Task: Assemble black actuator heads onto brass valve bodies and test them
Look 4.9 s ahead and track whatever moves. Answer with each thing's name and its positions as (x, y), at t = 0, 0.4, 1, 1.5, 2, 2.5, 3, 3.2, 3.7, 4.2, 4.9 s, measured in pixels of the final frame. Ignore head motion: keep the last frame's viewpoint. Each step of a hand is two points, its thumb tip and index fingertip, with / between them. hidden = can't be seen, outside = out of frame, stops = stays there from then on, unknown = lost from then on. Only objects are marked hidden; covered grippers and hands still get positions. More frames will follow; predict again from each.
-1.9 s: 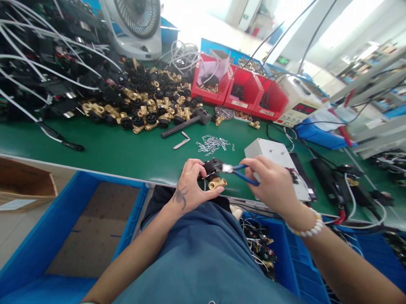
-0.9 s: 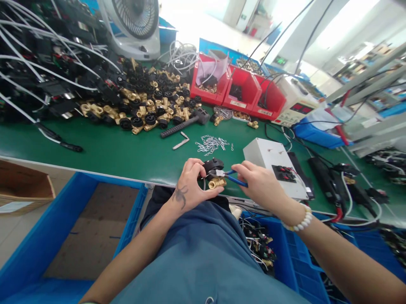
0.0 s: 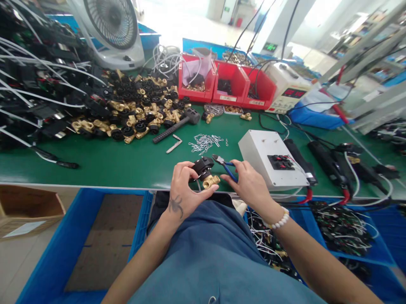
blue-handled cutting pliers: (227, 166) (229, 168) (232, 170) (235, 171) stops
black actuator with brass valve fitted: (205, 171) (223, 173) (247, 178) (229, 179) (225, 174) (240, 184) (239, 185) (236, 183) (228, 182) stops
left hand: (213, 185)/(197, 179) (239, 201)/(223, 183) (239, 188)/(238, 173) (227, 172)/(224, 173) (222, 165)/(219, 167) (241, 188)/(230, 169) (234, 176)/(231, 174) (230, 175)/(230, 174) (240, 183)/(217, 171) (240, 187)/(218, 173) (219, 176)/(218, 173)
right hand: (224, 172)/(229, 163) (230, 179)/(225, 151) (256, 184)/(246, 159) (269, 136)/(270, 128) (261, 139)/(261, 136) (263, 139)/(262, 138) (267, 133)/(265, 140) stops

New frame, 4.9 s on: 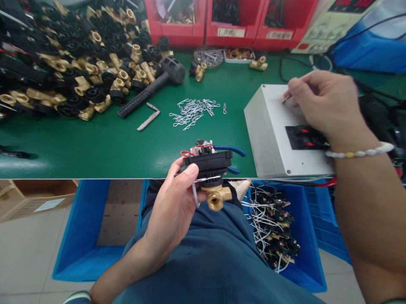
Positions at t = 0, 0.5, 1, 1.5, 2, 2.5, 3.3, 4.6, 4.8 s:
black actuator with brass valve fitted: (209, 169) (206, 171) (204, 166) (204, 166) (201, 166) (202, 166) (198, 160) (161, 181) (167, 179)
left hand: (195, 162)/(199, 156) (195, 162)/(197, 153) (186, 157)/(195, 150) (191, 158)/(196, 151) (191, 160)/(194, 151) (189, 158)/(195, 151) (176, 156)/(198, 153) (175, 153)/(202, 145) (178, 163)/(195, 153)
right hand: (290, 85)/(281, 97) (292, 76)/(282, 100) (235, 218)/(236, 154) (210, 211)/(213, 175) (207, 211)/(209, 174) unknown

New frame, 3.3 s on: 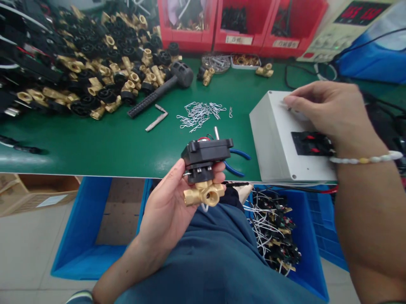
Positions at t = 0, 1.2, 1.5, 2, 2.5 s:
black actuator with brass valve fitted: (206, 162) (171, 181) (178, 180) (210, 168) (200, 165)
left hand: (184, 157)/(207, 155) (185, 155)/(212, 148) (189, 164)/(206, 156) (207, 173)/(189, 143) (190, 159)/(188, 149)
right hand: (283, 100)/(284, 100) (287, 92)/(288, 95) (288, 92)/(287, 95) (288, 95)/(283, 100) unknown

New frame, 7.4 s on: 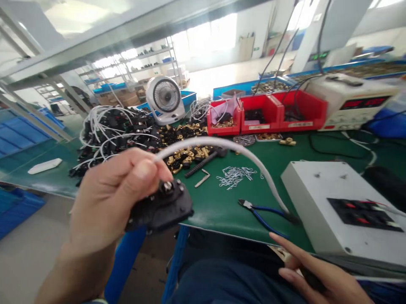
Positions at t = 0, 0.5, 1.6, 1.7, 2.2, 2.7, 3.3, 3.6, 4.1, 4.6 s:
black actuator head with white cable: (162, 208) (210, 206) (191, 198) (191, 198) (191, 198) (191, 198) (191, 198) (191, 198) (189, 196) (215, 210)
white test lead with black connector: hidden outside (300, 268) (301, 267) (302, 268) (300, 271) (299, 272) (294, 285) (278, 268) (278, 268)
left hand: (149, 160)/(167, 180) (221, 206)/(216, 203) (263, 263)/(266, 254) (257, 254)/(261, 247) (260, 255)/(264, 248) (258, 257)/(263, 251) (261, 262)/(263, 258) (266, 265)/(263, 259) (195, 203)/(183, 204) (219, 220)/(205, 203)

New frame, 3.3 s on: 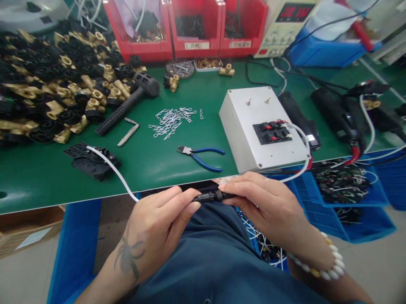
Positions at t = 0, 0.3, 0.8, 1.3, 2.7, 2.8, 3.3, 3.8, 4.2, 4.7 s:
black actuator head with white cable: (95, 161) (95, 161) (110, 159) (143, 166) (167, 179) (165, 178) (176, 184) (165, 171) (148, 157) (148, 157)
white test lead with black connector: (226, 196) (223, 202) (213, 195) (213, 195) hidden hidden hidden hidden hidden hidden
left hand: (194, 202)/(199, 195) (200, 201)/(200, 194) (124, 164)/(110, 170) (151, 176)/(132, 161) (160, 192)/(155, 165) (154, 190)/(162, 165) (167, 193)/(174, 169) (149, 179)/(147, 157) (87, 128)/(72, 108) (95, 133)/(84, 125)
right hand: (226, 195)/(220, 192) (224, 200)/(219, 200) (266, 112)/(265, 97) (247, 110)/(245, 104) (187, 203)/(181, 166) (180, 204)/(177, 180) (191, 180)/(201, 176) (182, 179)/(181, 175) (173, 177)/(168, 164) (174, 183)/(171, 184)

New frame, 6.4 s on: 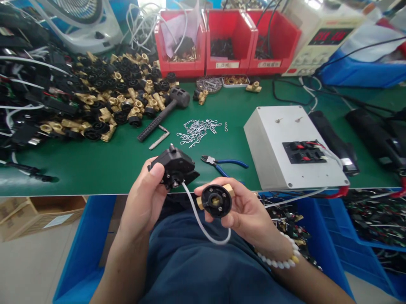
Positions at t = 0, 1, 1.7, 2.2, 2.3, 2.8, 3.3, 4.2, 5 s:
black actuator head with white cable: (174, 167) (161, 187) (163, 180) (167, 183) (167, 183) (167, 182) (170, 190) hidden (181, 188)
brass valve body with black collar: (216, 201) (208, 189) (191, 209) (199, 207) (198, 207) (192, 213) (198, 212) (189, 211) (205, 211)
left hand: (161, 159)/(171, 159) (145, 181)/(154, 167) (146, 177)/(154, 159) (147, 178)/(161, 163) (149, 180)/(163, 163) (144, 181)/(161, 160) (177, 203)/(154, 158) unknown
right hand: (221, 222)/(211, 188) (199, 221)/(210, 184) (195, 228)/(191, 198) (193, 232)/(199, 194) (192, 236)/(198, 197) (195, 225)/(195, 200) (196, 219)/(193, 199) (196, 218)/(192, 199) (204, 217)/(195, 194)

